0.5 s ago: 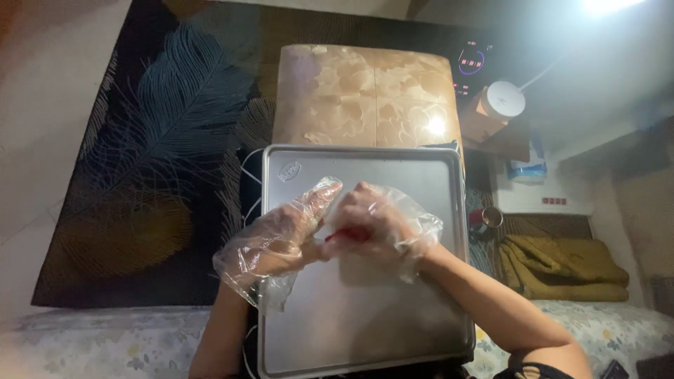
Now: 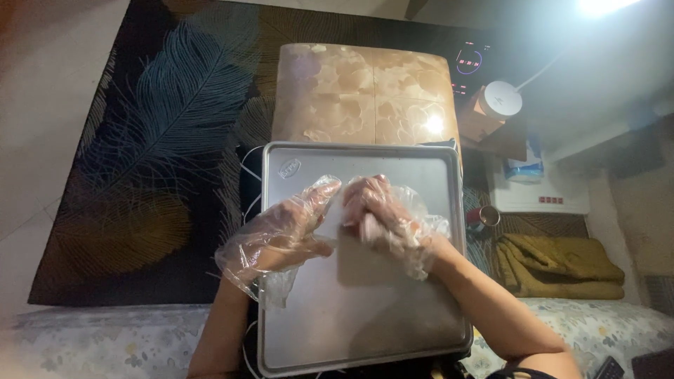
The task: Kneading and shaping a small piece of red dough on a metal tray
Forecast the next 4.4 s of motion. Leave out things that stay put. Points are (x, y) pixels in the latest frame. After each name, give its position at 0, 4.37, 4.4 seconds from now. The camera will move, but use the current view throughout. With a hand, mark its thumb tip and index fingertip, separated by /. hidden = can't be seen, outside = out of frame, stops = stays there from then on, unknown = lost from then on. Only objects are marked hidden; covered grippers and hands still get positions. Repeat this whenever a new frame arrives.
left hand: (334, 243)/(339, 178) (335, 286)/(382, 238) (341, 287)/(384, 243)
right hand: (345, 226)/(352, 210) (395, 189)/(402, 146) (390, 195)/(397, 152)

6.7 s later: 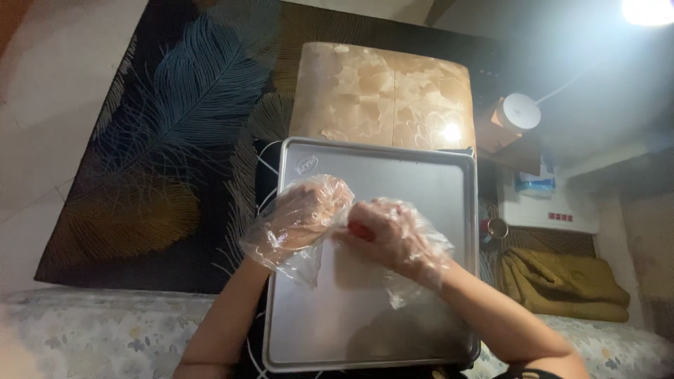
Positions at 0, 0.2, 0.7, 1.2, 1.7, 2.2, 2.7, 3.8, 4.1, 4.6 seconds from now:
small lump of red dough: (362, 228) (363, 229) (354, 256) (381, 227) (362, 230) (373, 230) (363, 243) (349, 251) (352, 241) (350, 256)
left hand: (343, 205)/(337, 205) (344, 201)/(339, 205) (336, 214)/(329, 212) (341, 203)/(328, 205) (319, 194)/(318, 203) (342, 202)/(334, 209) (340, 207)/(334, 210) (333, 205)/(343, 185) (338, 202)/(339, 183) (345, 192)/(338, 189)
right hand: (343, 234)/(352, 227) (347, 257)/(351, 220) (327, 264)/(347, 254) (368, 233)/(361, 229) (365, 248)/(361, 214) (354, 250)/(352, 220) (335, 239)/(358, 234) (343, 251)/(346, 239) (370, 246)/(356, 247) (327, 262)/(345, 249)

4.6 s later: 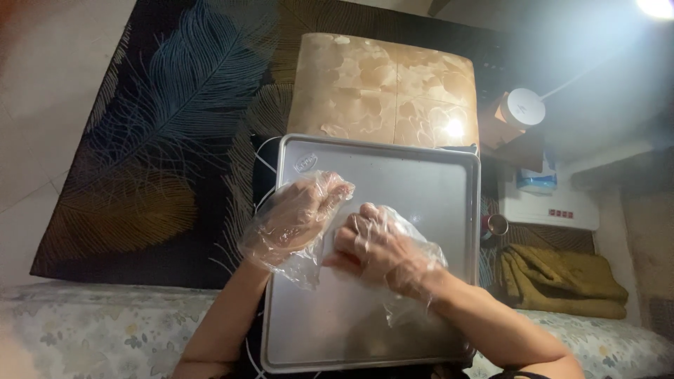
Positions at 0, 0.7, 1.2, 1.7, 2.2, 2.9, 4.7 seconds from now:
small lump of red dough: (352, 256) (354, 230) (372, 235) (357, 262) (374, 242) (353, 236) (420, 226)
left hand: (348, 191)/(339, 187) (349, 189)/(335, 200) (352, 190)/(345, 186) (348, 194)/(341, 196) (350, 192)/(337, 196) (348, 184)/(343, 181) (375, 162)/(376, 149)
right hand: (328, 262)/(347, 248) (333, 255)/(346, 219) (341, 255)/(353, 237) (348, 264)/(354, 244) (338, 247)/(355, 227) (352, 232)/(346, 215) (408, 241)/(410, 220)

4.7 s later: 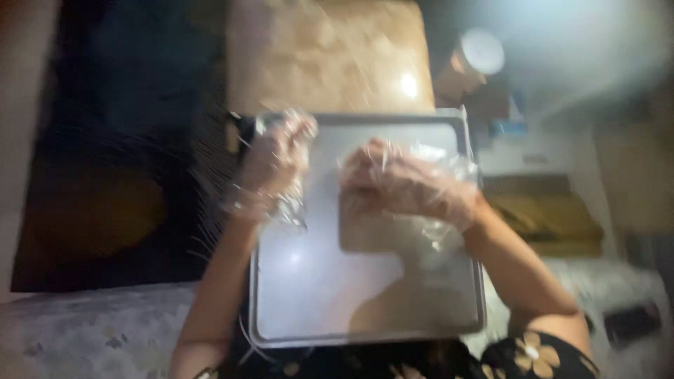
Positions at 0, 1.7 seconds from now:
left hand: (312, 132)/(312, 117) (292, 123)/(290, 115)
right hand: (353, 210)/(354, 188) (333, 202)/(343, 175)

